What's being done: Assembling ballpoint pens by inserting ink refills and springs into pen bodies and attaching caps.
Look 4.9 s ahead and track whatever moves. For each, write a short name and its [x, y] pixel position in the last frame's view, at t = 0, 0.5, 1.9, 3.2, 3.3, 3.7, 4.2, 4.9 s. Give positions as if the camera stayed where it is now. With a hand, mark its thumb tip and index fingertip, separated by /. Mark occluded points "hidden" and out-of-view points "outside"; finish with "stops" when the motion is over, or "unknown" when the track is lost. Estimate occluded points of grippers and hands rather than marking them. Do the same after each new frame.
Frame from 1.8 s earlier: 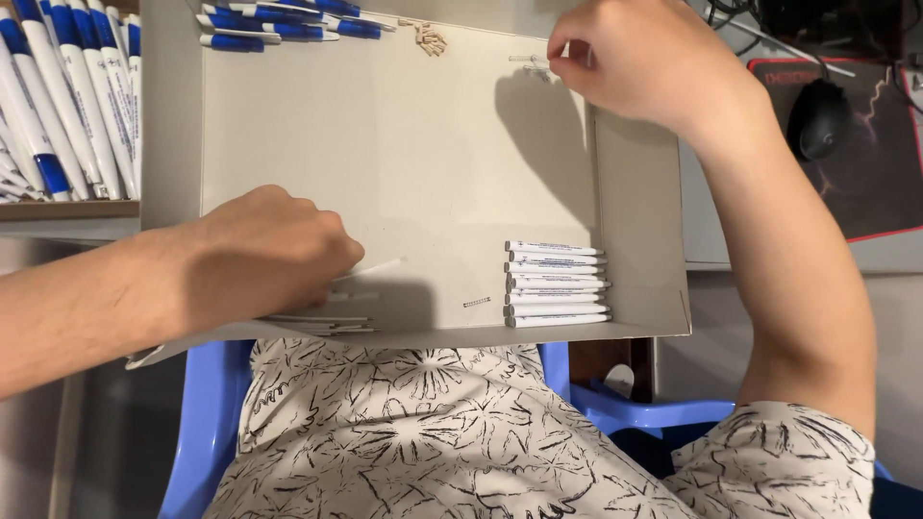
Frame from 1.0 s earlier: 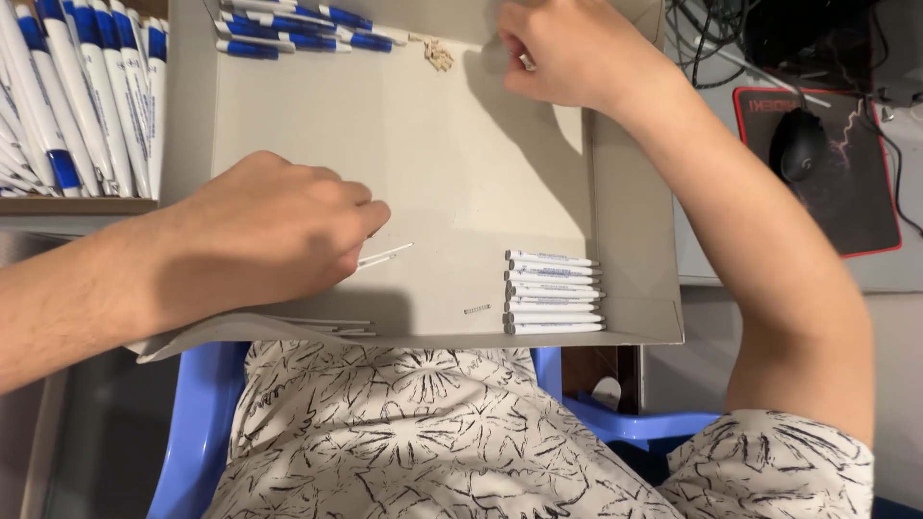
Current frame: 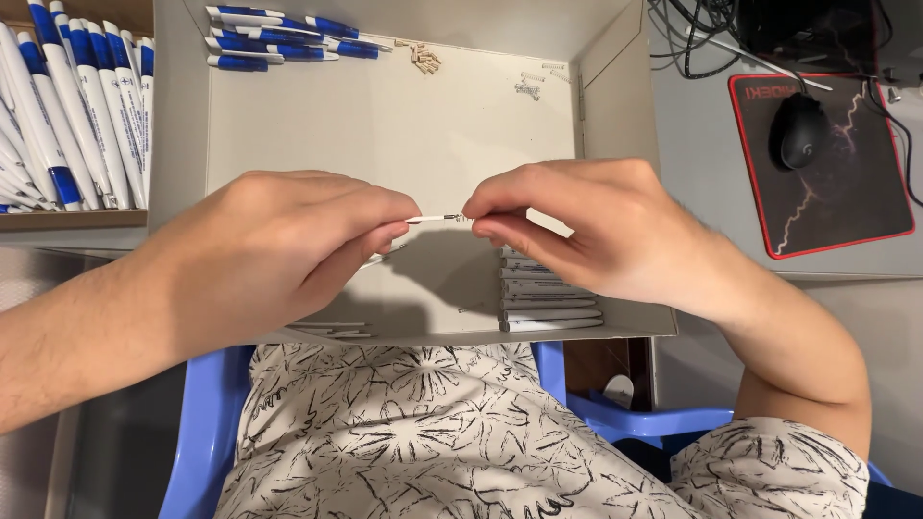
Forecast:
white ink refill: [418, 219] [421, 220] [422, 220] [380, 189] [381, 188] [386, 195] [406, 200] [442, 206]
small metal spring: [464, 218] [463, 219] hidden [413, 186] [414, 181] [426, 185] [443, 200] hidden
white printed pen barrel: [519, 252] [519, 252] [519, 252] [519, 252] [573, 249] [560, 227] [651, 211] [613, 217]
left hand: [391, 235]/[396, 241] [399, 241]/[409, 227] [395, 243]/[422, 243] [357, 198]/[358, 200] [355, 196]/[361, 199] [378, 211]/[383, 187] [393, 204]/[389, 195] [423, 219]/[428, 199]
right hand: [483, 233]/[477, 219] [483, 228]/[477, 221] [452, 218]/[460, 213] [534, 240]/[540, 232] [536, 246]/[547, 238] [541, 231]/[534, 226] [528, 215]/[532, 209] [503, 224]/[489, 204]

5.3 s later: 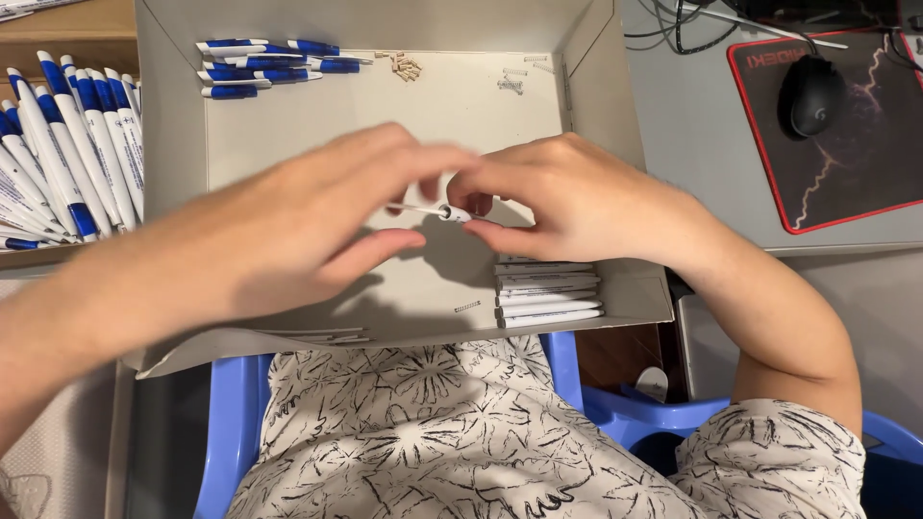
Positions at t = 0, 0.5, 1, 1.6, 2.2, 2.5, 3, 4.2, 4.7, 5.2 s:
white printed pen barrel: [461, 216] [487, 194] [489, 202] [484, 207] [488, 210] [487, 209] [486, 214] [491, 201] [484, 207] [485, 211]
blue pen cap with white clip: [232, 91] [232, 91] [232, 91] [232, 91] [236, 135] [241, 133] [336, 41] [403, 41] [413, 154] [431, 173]
left hand: [414, 249]/[465, 159] [294, 144]/[293, 124] [221, 77]/[219, 84] [214, 79]/[220, 102] [221, 106]/[231, 113] [208, 120]/[219, 137] [322, 49]/[293, 58] [434, 117]/[399, 88] [443, 185]/[408, 184] [442, 197]/[418, 199]
right hand: [469, 224]/[465, 211] [492, 204]/[486, 185] [491, 213]/[493, 198] [488, 217]/[488, 199] [492, 221]/[492, 203] [489, 223]/[488, 202] [488, 226]/[488, 206] [493, 211]/[491, 191] [487, 224]/[491, 204] [487, 227]/[491, 210]

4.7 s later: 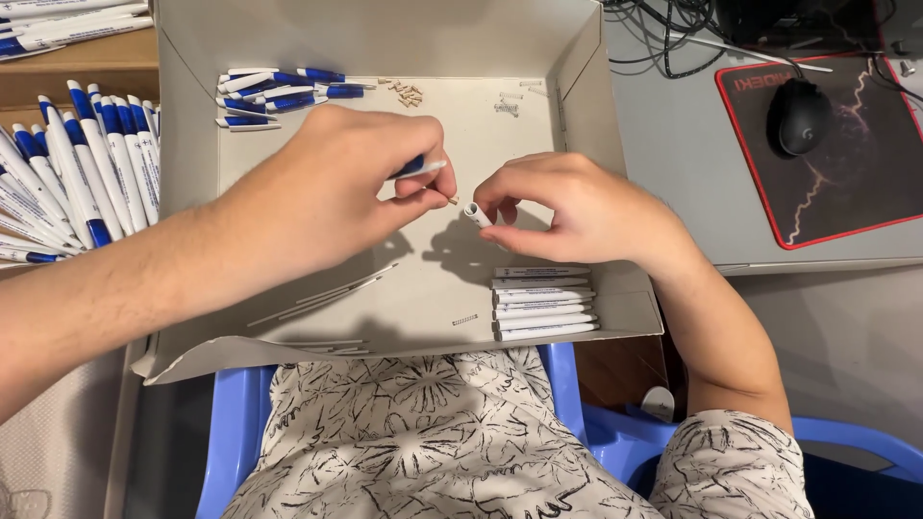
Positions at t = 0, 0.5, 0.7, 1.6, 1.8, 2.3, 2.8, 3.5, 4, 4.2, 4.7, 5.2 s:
white printed pen barrel: [480, 219] [482, 223] [482, 224] [482, 226] [483, 222] [490, 219] [496, 224] [491, 228] [468, 220] [457, 234] [491, 233] [456, 227]
blue pen cap with white clip: [411, 167] [427, 185] [434, 193] [424, 181] [423, 166] [415, 192] [426, 220] [439, 229] [422, 223] [419, 238] hidden hidden
small beige click plunger: [451, 200] [462, 211] [462, 212] [471, 216] [467, 213] [459, 207] [447, 217] hidden hidden hidden hidden hidden
left hand: [441, 197]/[408, 196] [440, 209]/[418, 211] [438, 206]/[411, 216] [474, 229]/[477, 208] [463, 200]/[426, 196] [405, 201]/[432, 171] [425, 232]/[449, 185] [448, 247]/[453, 216] [459, 239]/[442, 209] [455, 250]/[427, 244] [443, 264]/[430, 250] [399, 252]/[371, 266]
right hand: [484, 235]/[487, 216] [483, 238]/[487, 222] [484, 238]/[489, 224] [487, 236]/[487, 222] [489, 230]/[481, 216] [493, 220]/[483, 211] [488, 225]/[480, 219] [483, 232]/[472, 227] [483, 225]/[459, 209] [471, 235]/[456, 223] [458, 225]/[452, 212] [506, 223]/[480, 208]

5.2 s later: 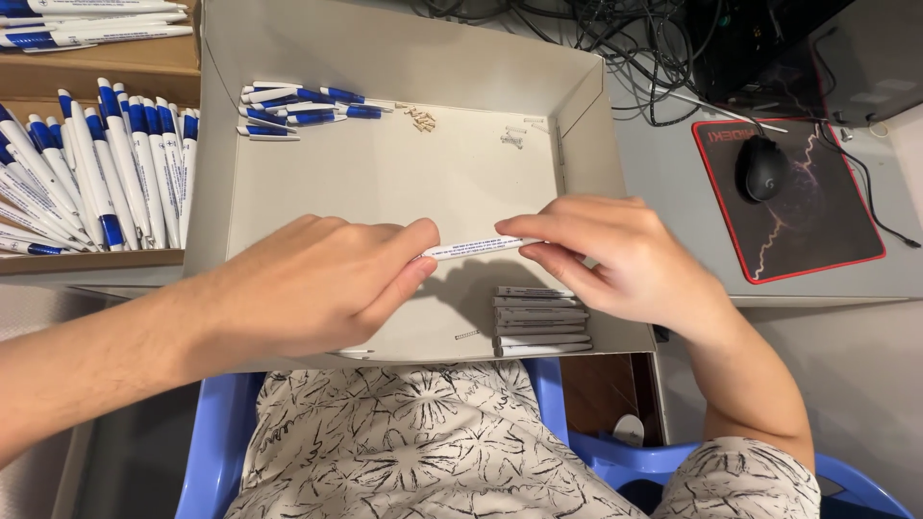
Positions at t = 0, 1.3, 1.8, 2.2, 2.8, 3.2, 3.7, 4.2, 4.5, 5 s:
white printed pen barrel: [483, 247] [471, 244] [470, 248] [469, 244] [471, 256] [476, 253] [473, 261] stops
blue pen cap with white clip: hidden [382, 253] [386, 262] [385, 249] [388, 262] [387, 263] [390, 268] stops
left hand: [429, 267]/[399, 278] [368, 280]/[387, 245] [359, 280]/[381, 259] [364, 267]/[391, 239] [367, 277]/[391, 257] [365, 280]/[389, 258] [365, 283]/[389, 262] stops
right hand: [529, 245]/[507, 231] [537, 243]/[505, 226] [528, 242]/[518, 245] [534, 242]/[527, 251] [527, 254]/[529, 271] [521, 272]/[515, 248] [527, 259]/[522, 264] [523, 269]/[520, 260] [525, 262]/[525, 269] [522, 270]/[517, 258]

